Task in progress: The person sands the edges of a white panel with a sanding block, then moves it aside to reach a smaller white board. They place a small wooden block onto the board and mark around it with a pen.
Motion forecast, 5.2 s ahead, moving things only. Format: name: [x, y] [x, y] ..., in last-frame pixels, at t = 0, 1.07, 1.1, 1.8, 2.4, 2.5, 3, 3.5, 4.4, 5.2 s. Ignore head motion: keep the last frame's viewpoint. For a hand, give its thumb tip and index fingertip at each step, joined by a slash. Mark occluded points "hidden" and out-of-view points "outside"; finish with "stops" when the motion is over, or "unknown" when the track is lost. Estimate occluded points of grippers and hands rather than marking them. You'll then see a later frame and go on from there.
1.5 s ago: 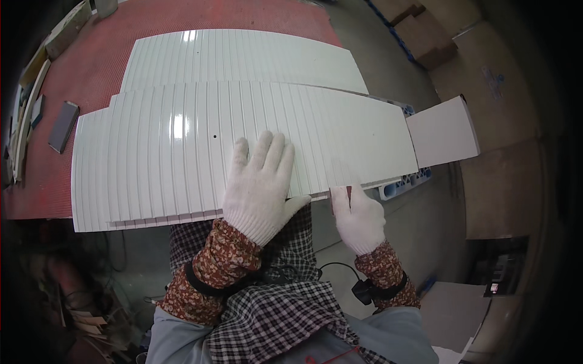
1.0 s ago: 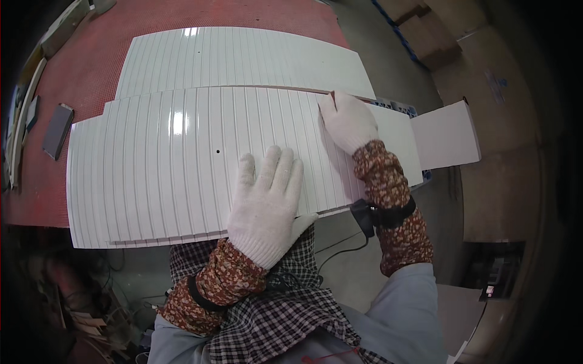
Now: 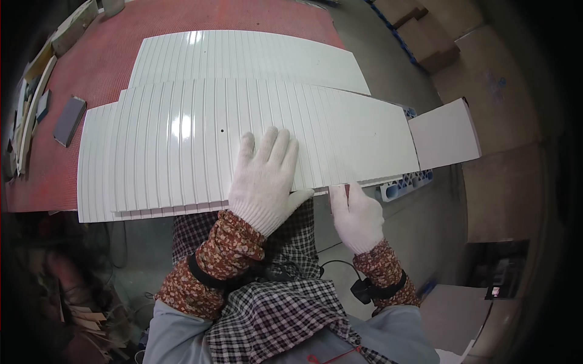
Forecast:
small folded sanding block: [347, 190] [314, 80] [316, 86] [334, 190] [309, 79] [307, 68] [331, 166] [329, 191] [305, 76] [321, 191]
left hand: [308, 190]/[288, 137] [307, 192]/[291, 141] [307, 192]/[291, 141] [303, 188]/[284, 138] [304, 194]/[286, 142] [305, 194]/[288, 141] [304, 187]/[285, 136] [293, 191]/[274, 142] [294, 195]/[279, 146] [288, 193]/[271, 147]
right hand: [334, 188]/[341, 196] [310, 82]/[317, 89] [312, 87]/[319, 94] [321, 189]/[331, 196] [303, 78]/[311, 87] [302, 67]/[309, 76] [320, 167]/[329, 173] [315, 188]/[323, 195] [297, 76]/[306, 87] [305, 190]/[316, 196]

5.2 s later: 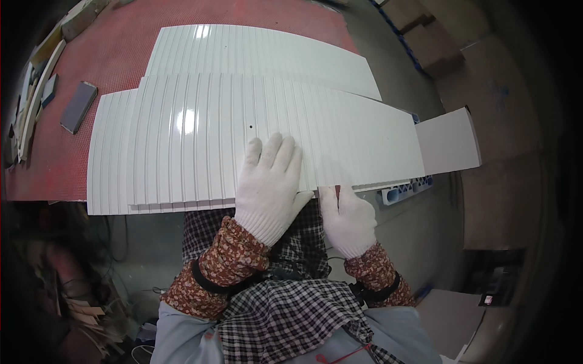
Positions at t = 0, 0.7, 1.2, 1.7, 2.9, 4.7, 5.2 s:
small folded sanding block: [338, 191] [311, 65] [338, 185] [329, 189] hidden [341, 151] [341, 151]
left hand: [306, 191]/[293, 146] [302, 196]/[294, 149] [304, 191]/[292, 145] [297, 193]/[284, 149] [295, 189]/[282, 146] [170, 180]/[131, 142] [187, 169]/[144, 134]
right hand: [324, 189]/[332, 195] [306, 66]/[312, 75] [325, 183]/[334, 191] [316, 187]/[324, 193] [304, 214]/[318, 218] [246, 205]/[243, 202] [248, 183]/[245, 179]

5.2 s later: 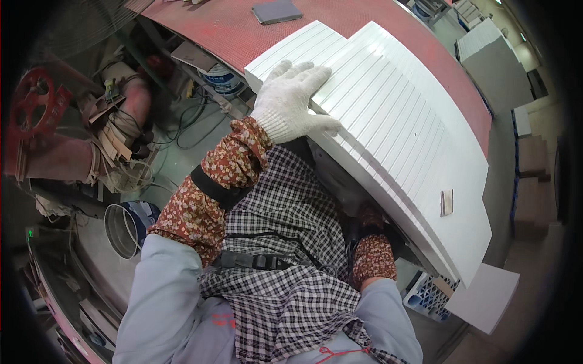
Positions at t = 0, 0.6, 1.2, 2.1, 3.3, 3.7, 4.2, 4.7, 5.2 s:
small smooth white board: [339, 182] [335, 180] [341, 179] [285, 150] [251, 171] [251, 175] [258, 170] stops
left hand: [332, 123]/[324, 71] [334, 128]/[328, 73] [341, 127]/[333, 74] [258, 131]/[260, 134] [210, 170]/[207, 167] [209, 169]/[208, 164] [216, 166]/[218, 161] stops
right hand: [336, 191]/[334, 186] [340, 181]/[342, 171] [350, 191]/[354, 185] [335, 181]/[329, 181] [359, 195]/[364, 196] [361, 189]/[367, 189] [358, 185]/[361, 188] [361, 188]/[361, 186] [365, 185]/[366, 185]

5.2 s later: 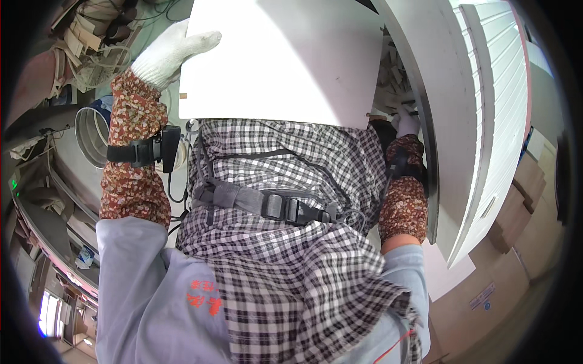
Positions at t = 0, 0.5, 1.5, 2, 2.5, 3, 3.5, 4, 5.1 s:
small smooth white board: [282, 50] [288, 41] [277, 68] [308, 62] [324, 72] [332, 68] [340, 52] [341, 48] [357, 68]
small wooden block: hidden hidden hidden hidden hidden [355, 124] [343, 111] [339, 108] [346, 95]
black pen: hidden hidden hidden hidden hidden [384, 123] [365, 86] [368, 88] [376, 127]
left hand: [219, 34]/[225, 29] [220, 38]/[223, 30] [227, 48]/[226, 36] [248, 29]/[248, 13] [286, 23]/[276, 1] [289, 34]/outside [329, 109]/[357, 90] [327, 109]/[348, 87] [331, 92]/[340, 76]
right hand: [397, 105]/[397, 105] [368, 103]/[373, 103] [351, 95]/[355, 96] [365, 101]/[369, 103] [389, 141]/[382, 137] [364, 117]/[356, 118] [346, 103]/[343, 104] [348, 105]/[349, 105] [364, 113]/[364, 107]

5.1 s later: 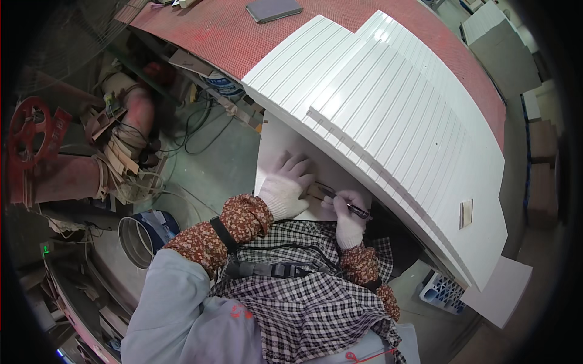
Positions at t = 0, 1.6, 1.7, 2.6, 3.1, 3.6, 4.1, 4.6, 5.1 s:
black pen: [347, 204] [300, 238] [300, 238] [347, 222] [351, 213] [350, 213] [351, 211] [350, 213] [340, 212]
right hand: [334, 198]/[335, 194] [298, 255]/[292, 246] [297, 256]/[291, 247] [337, 213]/[341, 210] [344, 204]/[351, 195] [342, 205]/[350, 196] [342, 205]/[349, 197] [342, 205]/[347, 197] [328, 201]/[331, 191]

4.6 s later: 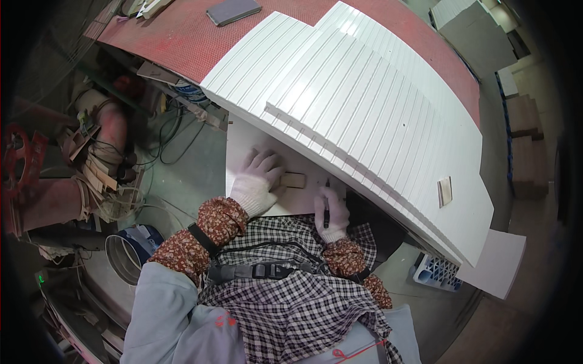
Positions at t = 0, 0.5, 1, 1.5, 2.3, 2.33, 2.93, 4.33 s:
right hand: [318, 198]/[323, 189] [303, 196]/[306, 185] [298, 190]/[301, 184] [293, 190]/[296, 185] stops

